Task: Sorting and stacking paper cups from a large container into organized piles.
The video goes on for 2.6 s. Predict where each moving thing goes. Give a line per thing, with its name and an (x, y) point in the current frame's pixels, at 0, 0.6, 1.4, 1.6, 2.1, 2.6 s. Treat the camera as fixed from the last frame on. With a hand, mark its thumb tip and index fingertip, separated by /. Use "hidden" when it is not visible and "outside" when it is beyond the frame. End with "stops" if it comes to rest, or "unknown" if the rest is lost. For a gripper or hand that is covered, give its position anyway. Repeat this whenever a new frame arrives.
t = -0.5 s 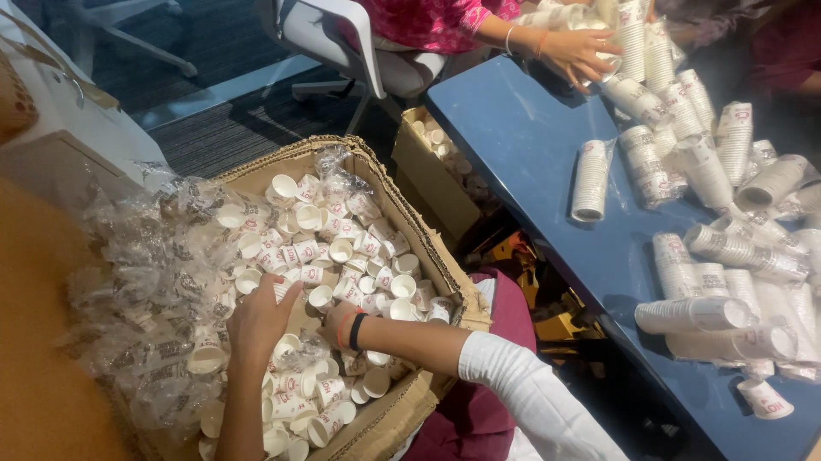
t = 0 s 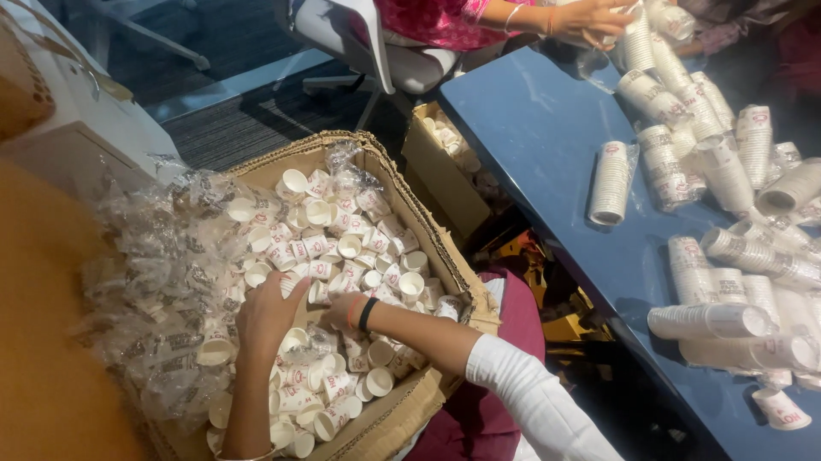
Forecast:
short stack of white paper cups: (289, 284) (294, 286) (305, 281) (307, 282) (274, 271) (283, 274)
left hand: (307, 280)/(284, 280) (310, 277)/(289, 269) (325, 280)/(308, 265) (326, 284)/(305, 264) (300, 268)/(279, 260) (305, 268)/(281, 255)
right hand: (348, 329)/(333, 324) (320, 289)/(304, 266) (309, 242)/(301, 239) (301, 262)/(298, 237) (300, 254)/(293, 258) (307, 236)/(303, 235)

